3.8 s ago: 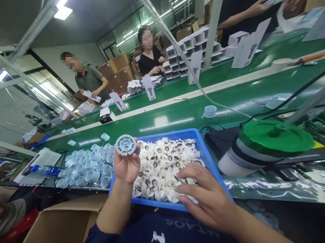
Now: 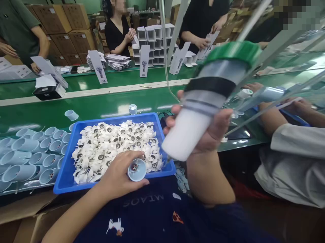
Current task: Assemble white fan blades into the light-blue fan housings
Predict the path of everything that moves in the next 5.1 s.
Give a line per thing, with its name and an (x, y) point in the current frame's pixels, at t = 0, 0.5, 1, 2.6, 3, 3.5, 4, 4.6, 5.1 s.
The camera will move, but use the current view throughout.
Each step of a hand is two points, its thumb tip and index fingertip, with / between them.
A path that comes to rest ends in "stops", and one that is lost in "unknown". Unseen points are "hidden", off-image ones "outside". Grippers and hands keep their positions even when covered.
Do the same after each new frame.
glue dispenser with green cap: (206, 101) (159, 103) (163, 98) (191, 121) stops
light-blue fan housing: (137, 169) (132, 171) (133, 163) (61, 151) (44, 158) (55, 159) (109, 159) (141, 141) (129, 96)
white fan blade: hidden hidden hidden hidden hidden (99, 149) (117, 154) (144, 141) (130, 95)
left hand: (145, 179)/(144, 155) (149, 176)/(139, 162) (151, 170)/(141, 160) (87, 154)/(74, 142) (86, 152)/(74, 145) (84, 160)/(76, 142) (123, 163)/(119, 147) (132, 153)/(130, 135) (126, 107)/(123, 97)
right hand: (228, 111)/(182, 94) (158, 121)/(138, 118) (156, 116)/(140, 115) (135, 165)/(134, 159) (115, 157)/(116, 156) (120, 145)/(119, 145) (123, 161)/(118, 157) (136, 160)/(137, 149) (185, 167)/(175, 169)

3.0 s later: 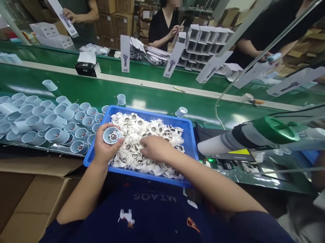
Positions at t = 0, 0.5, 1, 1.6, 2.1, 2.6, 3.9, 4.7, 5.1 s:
glue dispenser with green cap: (244, 138) (244, 138) (244, 138) (244, 138) (244, 138) (241, 149) outside (280, 150) (280, 150)
light-blue fan housing: (112, 136) (129, 141) (174, 158) (237, 156) (199, 95) (197, 107) stops
light-blue fan housing: (121, 100) (121, 100) (121, 100) (121, 100) (121, 100) (147, 101) (192, 176) (123, 137) (122, 142)
white fan blade: hidden (174, 146) (182, 156) (246, 158) (199, 95) (197, 104) stops
left hand: (125, 138)/(113, 127) (125, 146)/(117, 125) (160, 162)/(165, 145) (173, 155)/(183, 137) (163, 104)/(163, 92) (146, 100)/(144, 95) (194, 185)/(190, 166) (132, 139)/(121, 123) (131, 144)/(122, 131)
right hand: (142, 150)/(143, 150) (170, 144)/(160, 142) (162, 159)/(159, 154) (186, 165)/(187, 154) (258, 197)/(234, 192) (236, 161)/(243, 143) (320, 167)/(228, 131) (190, 156)/(189, 149) (178, 153)/(174, 154)

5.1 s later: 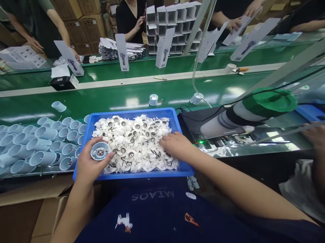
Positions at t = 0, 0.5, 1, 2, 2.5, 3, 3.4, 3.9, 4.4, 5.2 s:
glue dispenser with green cap: (241, 113) (241, 113) (241, 113) (241, 113) (241, 113) (211, 122) (217, 125) (240, 86) (242, 99) (234, 118)
light-blue fan housing: (100, 151) (139, 155) (148, 155) (137, 88) (164, 96) stops
light-blue fan housing: hidden hidden hidden hidden hidden (71, 117) (23, 125) (162, 174) (162, 173) (119, 137)
white fan blade: hidden (164, 149) (152, 152) (138, 87) (164, 93) stops
left hand: (112, 150)/(102, 139) (138, 162)/(138, 141) (147, 161)/(150, 144) (136, 97)/(135, 90) (107, 107)/(106, 104) (84, 112)/(81, 111) (38, 121)/(53, 112) (170, 195)/(163, 154) (180, 183)/(160, 166) (125, 140)/(116, 131)
right hand: (167, 145)/(164, 147) (166, 147)/(154, 148) (146, 158)/(143, 154) (205, 169)/(200, 170) unknown

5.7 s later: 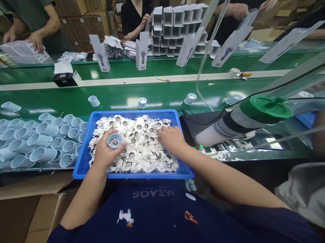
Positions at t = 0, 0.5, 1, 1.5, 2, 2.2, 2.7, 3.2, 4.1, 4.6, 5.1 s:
glue dispenser with green cap: (238, 122) (238, 122) (238, 122) (238, 122) (238, 122) (238, 122) (238, 122) (246, 122) hidden (307, 122) (237, 124)
light-blue fan housing: (115, 140) (129, 145) (147, 156) (149, 148) (155, 81) (140, 97) (143, 103) stops
light-blue fan housing: (94, 101) (94, 101) (94, 101) (94, 101) (94, 101) (94, 101) (107, 98) (99, 154) (161, 175) (137, 154) (96, 141)
white fan blade: hidden (168, 140) (151, 155) (150, 148) (156, 81) (141, 95) (143, 100) stops
left hand: (125, 142)/(118, 133) (132, 152)/(128, 134) (151, 162)/(150, 144) (148, 155)/(146, 136) (133, 104)/(130, 93) (131, 96)/(129, 93) (112, 93)/(109, 91) (107, 152)/(94, 132) (177, 186)/(170, 168) (143, 160)/(139, 136) (109, 138)/(98, 131)
right hand: (161, 136)/(159, 137) (168, 137)/(159, 134) (152, 157)/(147, 151) (151, 161)/(154, 156) (207, 172)/(194, 170) (222, 193)/(206, 181) (232, 137)/(245, 118) unknown

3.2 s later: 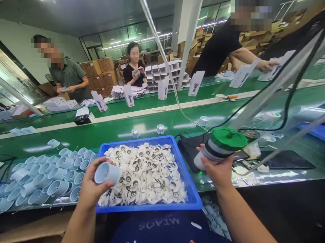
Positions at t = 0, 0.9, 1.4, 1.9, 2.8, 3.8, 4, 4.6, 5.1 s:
glue dispenser with green cap: (210, 147) (184, 149) (217, 147) (202, 149) stops
light-blue fan housing: (108, 174) (158, 199) (136, 177) (105, 168) (92, 179) (140, 177) (144, 176) (152, 176) (156, 180)
white fan blade: hidden hidden hidden hidden hidden (155, 169) (153, 171) (153, 179) (153, 182)
left hand: (113, 178)/(104, 161) (174, 210)/(167, 192) (145, 187)/(141, 163) (116, 166)/(106, 160) (110, 172)/(98, 166) (145, 187)/(142, 167) (149, 187)/(145, 165) (154, 183)/(153, 164) (155, 185)/(155, 167)

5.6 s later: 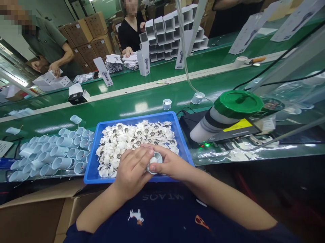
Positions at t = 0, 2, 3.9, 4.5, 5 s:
glue dispenser with green cap: (221, 117) (221, 117) (221, 117) (207, 124) hidden
light-blue fan housing: (154, 162) (150, 159) (132, 111) stops
light-blue fan housing: (76, 119) (76, 119) (88, 119) (99, 147) (139, 181)
white fan blade: (153, 161) hidden (131, 110) stops
left hand: (154, 164)/(156, 149) (152, 160)/(158, 155) (96, 116)/(93, 115) (114, 152)/(106, 134) (151, 179)/(149, 156)
right hand: (148, 168)/(138, 148) (214, 200)/(194, 213) unknown

